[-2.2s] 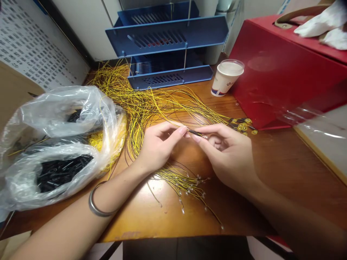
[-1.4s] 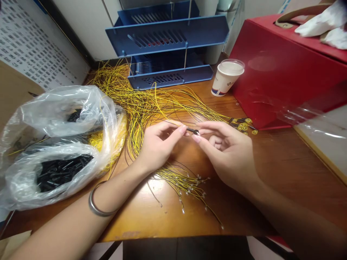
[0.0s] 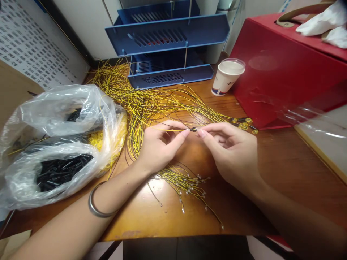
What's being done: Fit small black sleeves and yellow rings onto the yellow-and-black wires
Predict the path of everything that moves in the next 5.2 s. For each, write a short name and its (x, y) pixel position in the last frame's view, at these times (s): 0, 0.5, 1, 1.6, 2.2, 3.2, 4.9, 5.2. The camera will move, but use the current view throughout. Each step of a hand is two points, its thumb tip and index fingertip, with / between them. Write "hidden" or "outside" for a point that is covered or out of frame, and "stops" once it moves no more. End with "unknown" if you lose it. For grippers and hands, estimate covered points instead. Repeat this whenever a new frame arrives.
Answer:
small black sleeve: (192, 129) (192, 129) (191, 132) (192, 132) (192, 133) (192, 135) (186, 128) (185, 126)
yellow-and-black wire: (170, 130) (169, 130) (170, 121) (171, 130) (171, 138) (171, 148) (166, 131) (164, 127)
left hand: (191, 133)/(188, 131) (190, 132)/(188, 128) (191, 134)/(189, 130) (191, 136)/(192, 132) (191, 138)/(192, 134) (195, 139)/(194, 135) (189, 129)/(185, 128) (185, 127)/(184, 126)
right hand: (199, 133)/(198, 133) (200, 133)/(199, 133) (198, 135)/(197, 137) (198, 136)/(198, 138) (199, 135)/(198, 136) (200, 136)/(198, 140) outside (192, 134)/(200, 121)

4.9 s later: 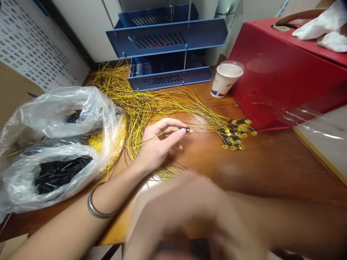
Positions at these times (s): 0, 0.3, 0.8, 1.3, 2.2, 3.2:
yellow-and-black wire: (165, 132) (164, 129) (165, 131) (166, 134) (166, 144) (167, 141)
left hand: (189, 131)/(185, 129) (184, 129)/(183, 127) (188, 129)/(185, 126) (189, 132)/(194, 129) stops
right hand: outside (192, 135)/(199, 123) (188, 132)/(189, 128) (190, 133)/(190, 129) (193, 136)/(195, 135) (192, 138)/(195, 138)

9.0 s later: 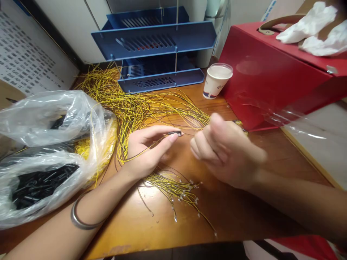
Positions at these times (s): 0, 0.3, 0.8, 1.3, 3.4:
small black sleeve: (176, 133) (177, 133) (179, 134) (180, 129) (216, 149)
yellow-and-black wire: (155, 143) (155, 142) (158, 140) (157, 135) (181, 143)
left hand: (178, 136)/(180, 133) (178, 137)/(180, 135) (177, 137)/(182, 132) (174, 131)/(176, 129) (85, 49)/(90, 68)

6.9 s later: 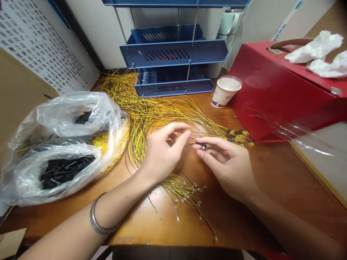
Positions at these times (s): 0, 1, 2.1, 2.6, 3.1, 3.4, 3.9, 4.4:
small black sleeve: (203, 146) (203, 147) (200, 149) (199, 148) (199, 149) (198, 149) (195, 153) (196, 153)
yellow-and-black wire: (189, 144) (171, 132) (173, 130) (174, 130) (174, 131) (173, 131) (177, 154) (178, 156)
small yellow ring: (140, 137) (193, 147) (194, 149) (193, 147) (194, 148) (195, 151) (194, 156) (196, 156)
left hand: (191, 135)/(191, 131) (195, 153)/(194, 146) (193, 154)/(197, 148) (194, 153)/(196, 146) (194, 155)/(197, 149) (197, 157)/(196, 154) (202, 165)/(194, 153) (201, 164)/(202, 147)
right hand: (200, 151)/(195, 141) (200, 151)/(196, 144) (202, 151)/(195, 147) (202, 152)/(193, 146) (201, 152)/(189, 146) (200, 152)/(186, 148) (199, 157)/(185, 158) (197, 158)/(188, 163)

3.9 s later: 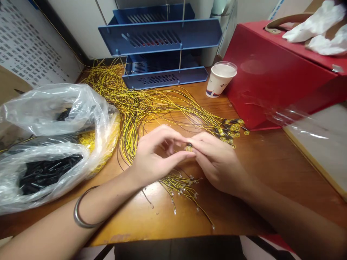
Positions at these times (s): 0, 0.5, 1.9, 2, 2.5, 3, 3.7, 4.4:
yellow-and-black wire: (170, 148) (171, 149) (172, 150) (172, 150) (174, 151) (180, 159) (184, 160) (183, 160)
small yellow ring: (188, 149) (190, 149) (188, 147) (188, 147) (189, 143) (188, 141) stops
left hand: (197, 157)/(188, 146) (196, 156)/(196, 139) (196, 155)/(191, 142) (197, 157)/(191, 142) (194, 153)/(192, 140) (186, 145)/(191, 139) stops
right hand: (194, 149)/(179, 151) (191, 150)/(182, 156) (186, 152)/(174, 153) (186, 152)/(174, 154) (185, 149)/(175, 151) (182, 155)/(180, 155) (182, 151)/(183, 158) (182, 151)/(184, 158)

